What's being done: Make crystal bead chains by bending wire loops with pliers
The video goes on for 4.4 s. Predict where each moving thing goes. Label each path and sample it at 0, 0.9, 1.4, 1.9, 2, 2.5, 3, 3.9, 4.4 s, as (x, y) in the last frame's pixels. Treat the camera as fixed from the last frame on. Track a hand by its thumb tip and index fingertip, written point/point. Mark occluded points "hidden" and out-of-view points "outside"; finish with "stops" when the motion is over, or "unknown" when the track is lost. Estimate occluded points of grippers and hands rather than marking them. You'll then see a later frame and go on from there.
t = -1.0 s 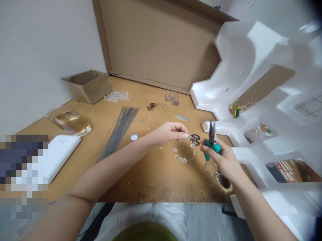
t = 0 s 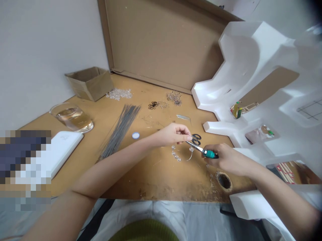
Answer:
green-handled pliers: (208, 153) (206, 153) (207, 149) (178, 148) (177, 147) (179, 149) (185, 148) stops
crystal bead wire bracelet: (182, 151) (182, 151) (183, 147) (181, 136) (181, 135) (181, 137) (183, 128) (185, 126) (186, 127)
left hand: (194, 140)/(189, 140) (195, 140)/(189, 140) (193, 133)/(189, 136) (187, 120)/(187, 125) (187, 119)/(186, 125) (186, 119)/(186, 125) (188, 120)/(184, 118) (184, 114)/(179, 120) (186, 116)/(182, 123)

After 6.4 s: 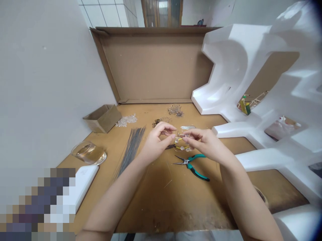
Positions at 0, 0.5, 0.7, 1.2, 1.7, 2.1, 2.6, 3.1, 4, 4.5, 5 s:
crystal bead wire bracelet: (183, 143) (182, 144) (182, 141) (178, 133) (179, 132) (178, 131) (180, 131) (178, 131) (167, 139) (164, 142) (161, 146)
left hand: (177, 135)/(176, 131) (176, 137)/(177, 136) (173, 134)/(173, 137) (171, 133)/(172, 134) (172, 136)/(175, 136) (171, 135)/(175, 136) (173, 136)/(176, 135) (172, 136)/(175, 136) (162, 125)/(162, 126) (163, 126)/(162, 127) (158, 125)/(159, 125)
right hand: (183, 139)/(181, 140) (181, 141)/(178, 142) (181, 137)/(179, 136) (187, 128)/(182, 134) (188, 128)/(182, 135) (188, 128)/(182, 135) (188, 129)/(182, 137) (188, 128)/(181, 134) (175, 136)/(170, 138) (181, 145)/(179, 144) (196, 175)/(189, 156)

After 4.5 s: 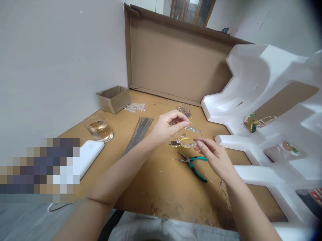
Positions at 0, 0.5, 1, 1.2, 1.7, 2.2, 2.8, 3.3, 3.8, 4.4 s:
green-handled pliers: (191, 162) (191, 162) (199, 159) (222, 139) (207, 131) (219, 121) (215, 123) (216, 124) (213, 126) (209, 138)
crystal bead wire bracelet: (187, 138) (183, 141) (185, 142) (182, 149) (185, 150) (196, 135) (193, 137) (191, 136) (192, 141) (180, 131)
left hand: (190, 123)/(187, 124) (187, 121)/(184, 121) (190, 124)/(186, 125) (192, 134)/(190, 135) (195, 138)/(193, 138) (195, 127)/(189, 127) (190, 129)/(187, 128) (190, 128)/(187, 129) (193, 133)/(189, 132) (180, 124)/(178, 124)
right hand: (197, 145)/(192, 143) (195, 175)/(192, 156) (201, 165)/(199, 159) (208, 148)/(208, 146) (193, 139)/(198, 135) (206, 122)/(208, 120) (204, 125)/(205, 123) (204, 126)/(204, 123) (203, 129)/(201, 126) (210, 144)/(206, 134)

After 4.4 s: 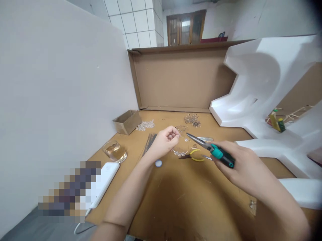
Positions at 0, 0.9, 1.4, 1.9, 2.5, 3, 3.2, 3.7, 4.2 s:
green-handled pliers: (213, 149) (206, 145) (206, 146) (206, 146) (207, 147) (203, 145) (214, 143) (216, 137) (211, 139)
crystal bead wire bracelet: (181, 145) (179, 143) (178, 143) (178, 143) (179, 143) (176, 140) (177, 140) (185, 149) (190, 149)
left hand: (180, 138)/(178, 138) (176, 136)/(178, 135) (176, 135)/(178, 136) (176, 135)/(178, 135) (177, 136)/(179, 137) (174, 133)/(175, 134) (175, 131)/(174, 133) (186, 139)/(184, 141) (191, 140)/(187, 142)
right hand: (216, 155)/(209, 145) (213, 151)/(209, 141) (214, 151)/(209, 142) (214, 150)/(207, 143) (215, 152)/(208, 145) (209, 151)/(207, 143) (213, 149)/(211, 146) (203, 143)/(203, 140) (200, 145)/(201, 141)

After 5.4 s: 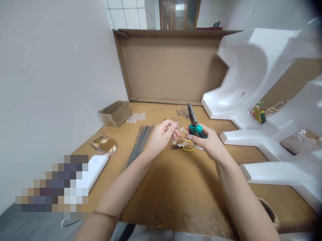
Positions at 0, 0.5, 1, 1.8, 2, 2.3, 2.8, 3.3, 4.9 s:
green-handled pliers: (196, 129) (184, 143) (183, 161) (180, 161) stops
crystal bead wire bracelet: (181, 137) (172, 156) (170, 161) (173, 167) (176, 170) (176, 171) (175, 173) (174, 178) (174, 192)
left hand: (179, 124)/(178, 130) (173, 143)/(174, 148) (164, 149)/(169, 152) (167, 154)/(171, 158) (170, 159)/(173, 163) (172, 163)/(172, 165) (172, 162)/(173, 166) (173, 164)/(173, 170) (177, 177)/(175, 179)
right hand: (187, 136)/(188, 131) (182, 148)/(183, 146) (181, 165)/(182, 156) (180, 165)/(181, 166) (180, 165)/(181, 167) (179, 165)/(179, 168) (178, 166)/(178, 168) (180, 161)/(181, 165) unknown

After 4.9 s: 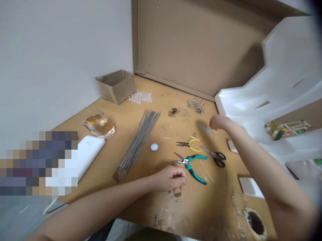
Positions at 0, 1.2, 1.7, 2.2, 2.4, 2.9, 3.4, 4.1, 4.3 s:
green-handled pliers: (189, 163) (189, 163) (189, 163) (189, 163) (189, 163) (189, 163) (193, 166) (226, 153) (227, 153)
thin metal pin: hidden (201, 132) (184, 164) (186, 175) (182, 166) (171, 145) (167, 138) (170, 142) (170, 142)
left hand: (186, 183)/(183, 185) (181, 162)/(184, 161) (185, 166)/(183, 165) (186, 176)/(186, 177) (189, 200)/(190, 200) (172, 148)/(172, 149) (166, 139)/(165, 140) stops

